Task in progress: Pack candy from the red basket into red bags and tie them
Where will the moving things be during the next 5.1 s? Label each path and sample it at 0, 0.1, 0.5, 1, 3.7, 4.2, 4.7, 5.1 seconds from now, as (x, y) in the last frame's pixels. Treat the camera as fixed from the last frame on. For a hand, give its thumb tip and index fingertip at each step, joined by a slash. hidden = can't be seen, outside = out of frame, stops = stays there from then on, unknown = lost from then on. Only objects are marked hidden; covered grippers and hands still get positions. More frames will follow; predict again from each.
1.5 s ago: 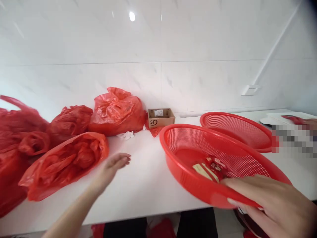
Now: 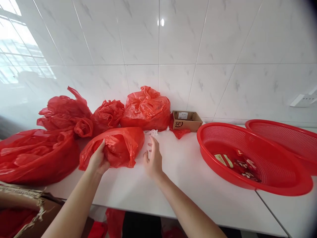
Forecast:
open red sack of spare bags: hidden hidden (126, 142) (130, 142) hidden (113, 142) (115, 141) (124, 141)
small red plastic bag: hidden hidden (125, 156) (133, 163) (160, 154) (159, 158) (160, 157) (162, 160)
crumpled red plastic bag: hidden hidden hidden hidden (107, 168) (96, 171) (126, 141) hidden
right hand: (143, 154)/(145, 139) (139, 158)/(140, 141) (145, 147)/(144, 134) (158, 146)/(155, 137) (166, 144)/(163, 140) (167, 145)/(164, 142) (169, 146)/(166, 142) (166, 143)/(162, 141)

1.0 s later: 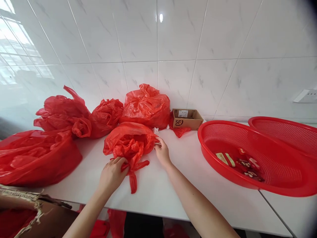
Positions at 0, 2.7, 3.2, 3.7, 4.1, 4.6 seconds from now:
open red sack of spare bags: (130, 141) hidden (112, 142) (114, 140) (122, 141) (122, 141)
small red plastic bag: (133, 163) (160, 153) (159, 157) (160, 156) (162, 160) (186, 199)
crumpled red plastic bag: hidden (106, 169) (96, 171) (125, 141) hidden hidden
right hand: (158, 146)/(155, 136) (166, 143)/(163, 139) (167, 145)/(164, 141) (170, 145)/(166, 141) (166, 143)/(162, 140) (213, 195)/(198, 189)

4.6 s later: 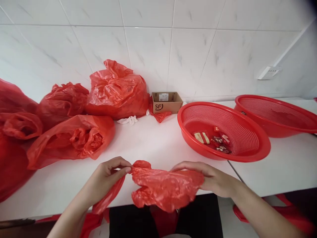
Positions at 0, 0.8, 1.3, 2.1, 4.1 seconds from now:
small red plastic bag: (161, 187) (161, 170) (165, 169) (176, 195) (174, 187)
handful of wrapped candies: (214, 140) (214, 140) (214, 140) (213, 141) (187, 163)
left hand: (131, 168)/(131, 174) (149, 165)/(148, 171) (134, 170)/(136, 168) (152, 169)/(153, 152) (143, 180)/(142, 158)
right hand: (186, 178)/(172, 175) (179, 175)/(168, 177) (200, 184)/(181, 169) (204, 136)/(197, 133) (188, 163)/(184, 161)

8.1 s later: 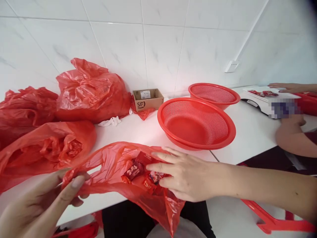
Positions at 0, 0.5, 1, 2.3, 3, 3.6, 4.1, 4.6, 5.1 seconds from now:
small red plastic bag: (136, 177) (114, 155) (123, 152) (129, 154) (134, 158) (127, 154) (141, 161) (135, 168) (136, 168)
right hand: (169, 190)/(164, 187) (172, 75)/(173, 79) (181, 128)/(167, 123) (130, 110)/(128, 100) (140, 123)/(142, 130) (133, 116)/(136, 120) (124, 129)/(123, 109) (135, 166)/(135, 162) (137, 119)/(132, 135)

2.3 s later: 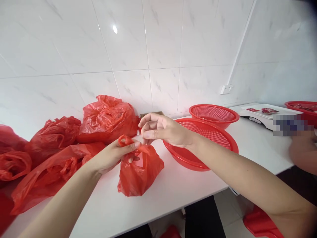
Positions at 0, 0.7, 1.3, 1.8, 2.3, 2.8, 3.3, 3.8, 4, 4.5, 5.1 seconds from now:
small red plastic bag: (140, 169) (142, 176) (136, 172) (148, 178) (143, 187) (144, 185) (143, 171) (144, 188) (132, 172) (138, 191) (143, 193)
left hand: (141, 143)/(142, 151) (131, 157)/(138, 151) (122, 151)/(133, 148) (139, 155)/(135, 169) (132, 159)/(134, 172) (135, 159)/(140, 158) (134, 166)/(131, 168) (135, 163)/(131, 160) (128, 156)/(124, 153) (131, 164)/(128, 155) (137, 168)/(139, 166)
right hand: (142, 134)/(140, 127) (148, 144)/(149, 150) (142, 137)/(144, 141) (135, 149)/(134, 132) (143, 186)/(142, 182) (145, 141)/(141, 154) (149, 150)/(151, 149) (139, 163)/(141, 159) (132, 186)/(130, 180) (136, 164)/(134, 166) (145, 163)/(141, 166)

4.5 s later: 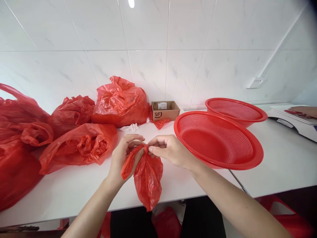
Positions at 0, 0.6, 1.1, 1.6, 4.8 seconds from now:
left hand: (143, 149)/(141, 141) (148, 154)/(150, 152) (150, 153)/(150, 153) (148, 155)/(151, 156) unknown
right hand: (148, 151)/(146, 152) (157, 151)/(153, 153) (158, 149)/(156, 155) (167, 159)/(167, 162) (155, 177)/(150, 176)

